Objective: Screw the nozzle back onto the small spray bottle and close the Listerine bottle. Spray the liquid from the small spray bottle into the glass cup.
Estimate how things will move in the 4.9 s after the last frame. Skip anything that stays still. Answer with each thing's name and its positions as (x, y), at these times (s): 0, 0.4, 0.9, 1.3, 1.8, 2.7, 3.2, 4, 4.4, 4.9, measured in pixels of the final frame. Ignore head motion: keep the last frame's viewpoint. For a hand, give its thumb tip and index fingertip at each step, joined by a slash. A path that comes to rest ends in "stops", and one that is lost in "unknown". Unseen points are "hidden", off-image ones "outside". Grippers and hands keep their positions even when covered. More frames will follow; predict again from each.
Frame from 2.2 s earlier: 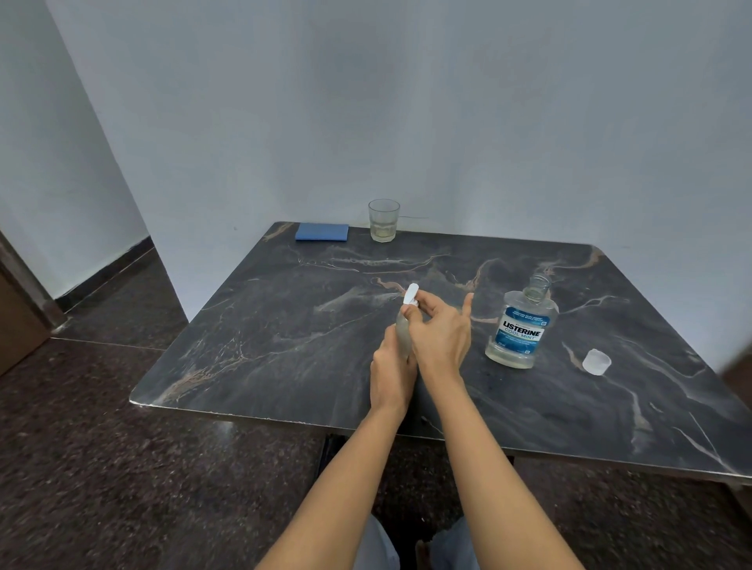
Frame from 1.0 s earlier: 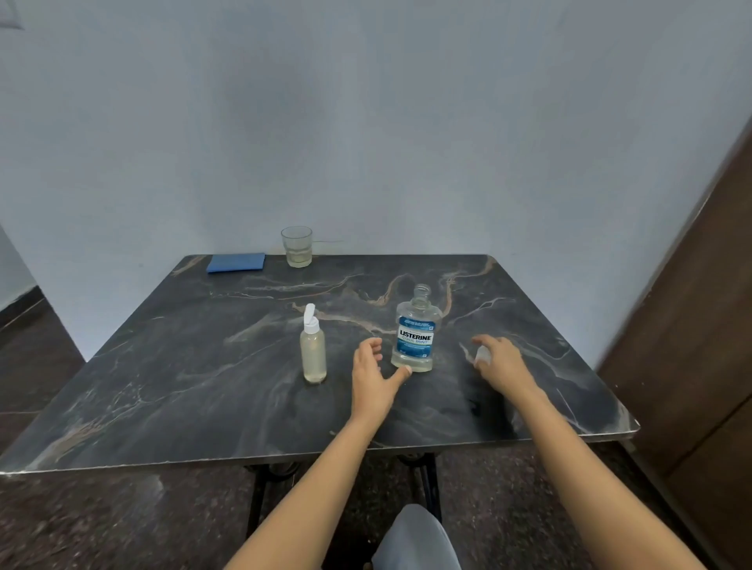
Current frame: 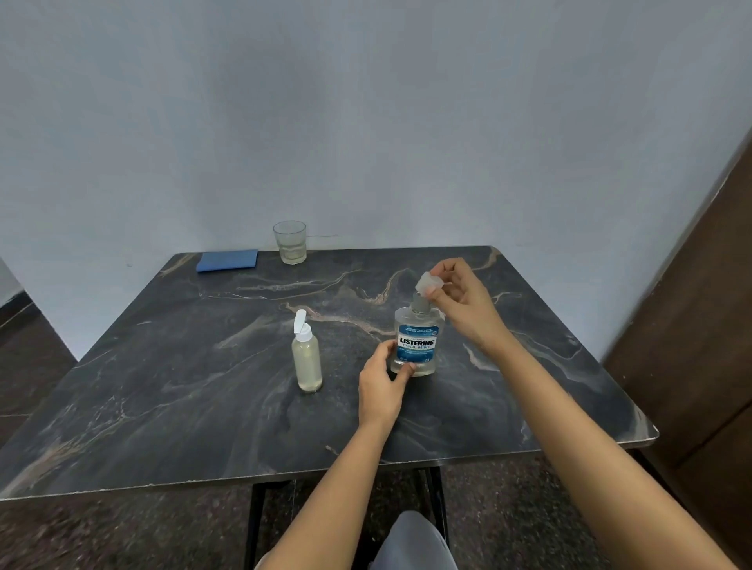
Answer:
glass cup: (291, 242) (291, 242) (291, 242) (291, 242) (291, 242) (291, 242) (291, 242) (291, 239) (261, 270) (209, 359)
left hand: (411, 364)/(400, 342) (407, 361)/(396, 338) (408, 359)/(400, 340) (407, 359)/(399, 341) (407, 359)/(397, 344) (348, 376)/(342, 373) (265, 320)/(244, 314) (308, 243)/(279, 233) (275, 274)/(250, 258) (236, 366)/(197, 340)
right hand: (426, 288)/(432, 277) (427, 293)/(411, 276) (406, 307)/(432, 293) (423, 300)/(408, 289) (401, 288)/(440, 297) (386, 320)/(402, 329) (328, 313)/(328, 312) (317, 304)/(326, 297) (321, 304)/(321, 300) (324, 339)/(306, 317)

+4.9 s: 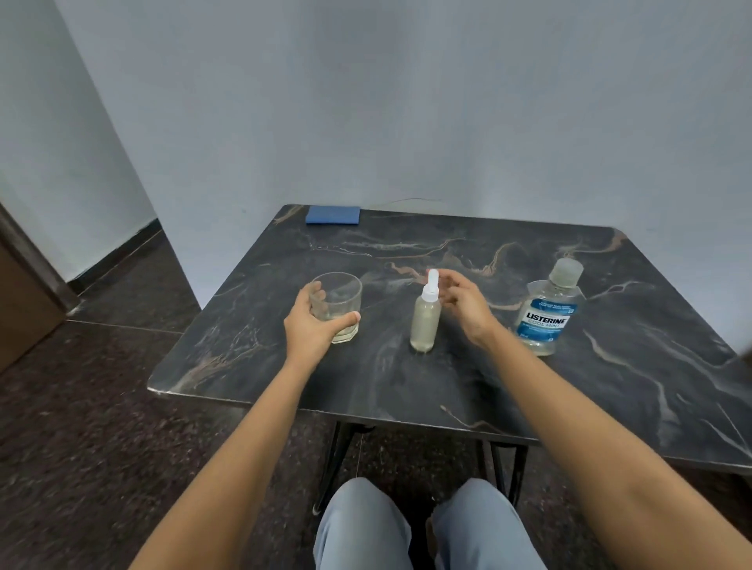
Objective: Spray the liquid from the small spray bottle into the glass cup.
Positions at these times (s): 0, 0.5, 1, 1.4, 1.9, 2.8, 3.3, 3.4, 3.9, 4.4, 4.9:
small clear spray bottle with white pump: (425, 317) (422, 316) (393, 309) (389, 310) (389, 313) (386, 314) (385, 313) (387, 310) (442, 300) (445, 301) (444, 227)
glass cup: (337, 306) (337, 309) (336, 308) (337, 308) (337, 309) (337, 308) (338, 308) (339, 309) (349, 299) (354, 296) (382, 217)
left hand: (359, 316)/(323, 286) (364, 328)/(320, 292) (363, 327)/(319, 291) (364, 328)/(321, 291) (363, 328)/(321, 292) (362, 328)/(319, 291) (364, 328)/(321, 293) (365, 327)/(322, 293) (371, 317)/(331, 284) (376, 313)/(335, 282) (400, 229)/(366, 207)
right hand: (441, 302)/(425, 278) (407, 325)/(420, 296) (375, 311)/(362, 259) (370, 312)/(356, 271) (368, 316)/(356, 277) (366, 315)/(352, 276) (366, 314)/(354, 263) (371, 310)/(365, 259) (420, 292)/(435, 267) (429, 317)/(446, 295) (434, 240)/(446, 225)

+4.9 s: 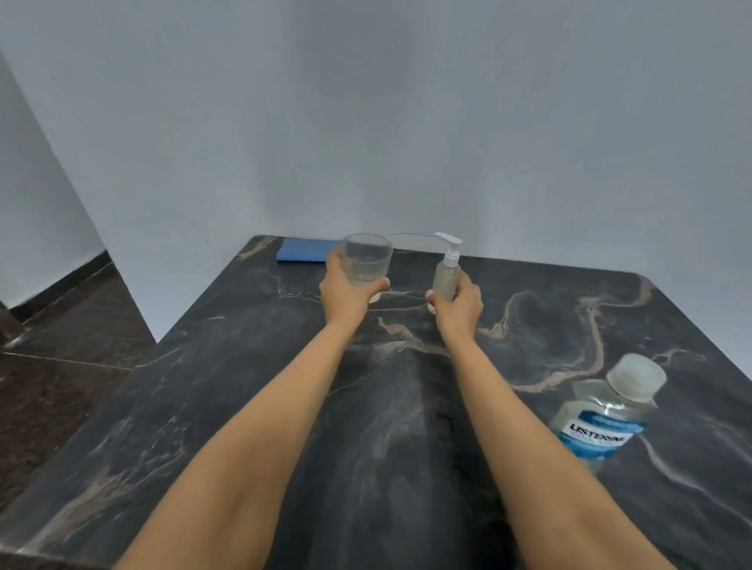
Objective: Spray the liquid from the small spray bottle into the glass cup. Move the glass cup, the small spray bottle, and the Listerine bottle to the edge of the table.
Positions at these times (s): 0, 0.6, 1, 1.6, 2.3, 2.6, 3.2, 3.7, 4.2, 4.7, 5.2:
small clear spray bottle with white pump: (445, 277) (445, 239) stops
Listerine bottle: (599, 425) (599, 425) (599, 425) (599, 425) (596, 420) (588, 415) (581, 315) (526, 246) (520, 242) stops
translucent white bottle cap: (636, 376) (636, 376) (636, 376) (636, 376) (636, 376) (627, 369) (611, 270) (541, 208) (531, 206) stops
glass cup: (367, 264) (387, 237) stops
left hand: (390, 280)/(347, 249) (402, 251)/(372, 226) (398, 255)/(363, 241) (429, 332)/(408, 319) (492, 455)/(466, 427) (485, 444)/(461, 416) (437, 360)/(423, 348) (416, 291)/(406, 284) (415, 290)/(406, 287) (352, 290)/(348, 291) (298, 312)/(293, 315)
right hand: (433, 292)/(448, 274) (436, 255)/(445, 249) (438, 263)/(461, 249) (462, 349)/(475, 320) (542, 447)/(641, 424) (546, 442)/(625, 427) (542, 329)/(604, 318) (498, 258)/(535, 249) (493, 259)/(526, 254) (456, 277)/(472, 257) (335, 269)/(324, 258)

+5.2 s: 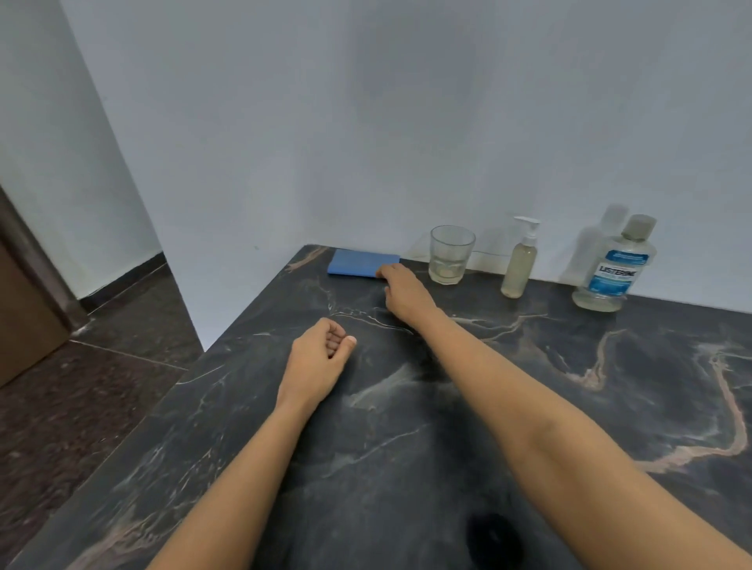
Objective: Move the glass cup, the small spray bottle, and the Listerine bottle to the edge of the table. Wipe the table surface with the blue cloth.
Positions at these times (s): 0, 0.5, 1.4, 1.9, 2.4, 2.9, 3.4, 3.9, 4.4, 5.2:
folded blue cloth: (362, 263) (362, 266) (631, 453) outside outside outside outside outside outside outside
left hand: (351, 336)/(345, 339) (351, 338)/(347, 340) (497, 565)/outside outside outside outside outside outside outside outside/(491, 544)
right hand: (392, 288)/(380, 274) (384, 282)/(373, 275) (740, 468)/(685, 441) outside outside outside outside outside outside outside

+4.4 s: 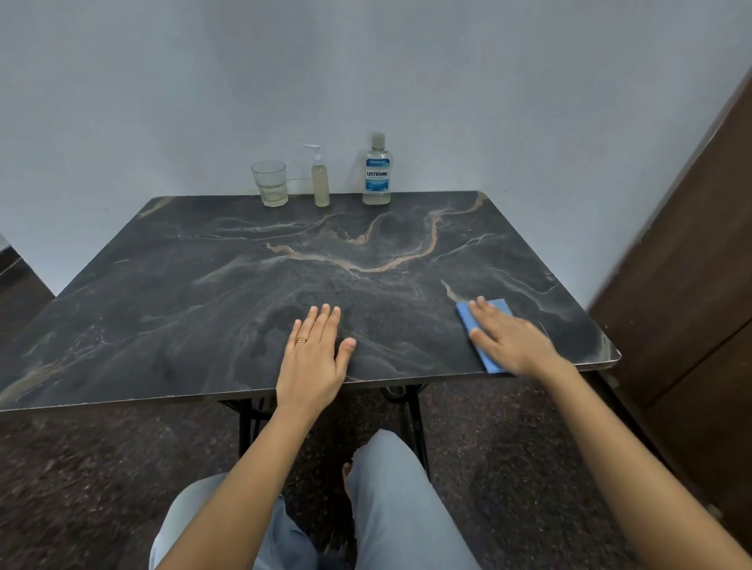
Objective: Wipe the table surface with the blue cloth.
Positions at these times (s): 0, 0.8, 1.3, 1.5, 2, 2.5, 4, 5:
folded blue cloth: (488, 334) (368, 361) (408, 310) (363, 304) (321, 353) (310, 297) (290, 334) (126, 380)
left hand: (348, 337)/(333, 307) (279, 322)/(262, 298) (180, 334)/(166, 314) (179, 334)/(166, 314) (176, 335)/(167, 316) (178, 332)/(164, 314) (162, 332)/(134, 320) (59, 327)/(63, 328)
right hand: (473, 327)/(473, 298) (357, 358)/(349, 324) (388, 306)/(401, 281) (338, 302)/(350, 278) (303, 351)/(304, 318) (288, 296)/(298, 273) (277, 327)/(276, 299) (107, 378)/(105, 346)

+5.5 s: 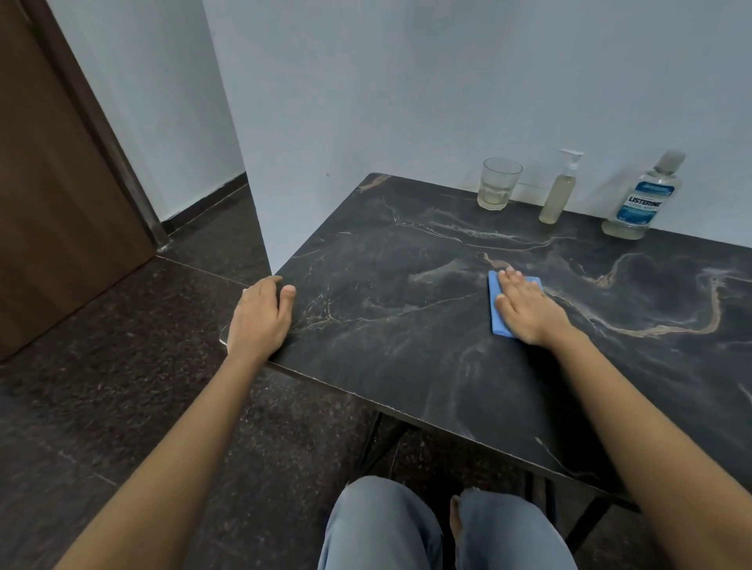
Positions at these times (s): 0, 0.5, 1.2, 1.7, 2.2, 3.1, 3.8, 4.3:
folded blue cloth: (510, 303) (301, 291) (441, 262) (293, 345) (348, 295) (568, 300) (474, 396) (584, 320)
left hand: (287, 288)/(279, 286) (261, 279)/(262, 273) (251, 281)/(257, 284) (245, 283)/(246, 276) (312, 279)/(307, 274) (342, 290)/(332, 285) (434, 337)/(425, 326) (496, 325)/(482, 315)
right hand: (496, 291)/(501, 269) (291, 288)/(295, 265) (422, 255)/(431, 237) (282, 341)/(272, 309) (343, 287)/(337, 262) (570, 293)/(577, 279) (463, 378)/(473, 341) (587, 311)/(595, 293)

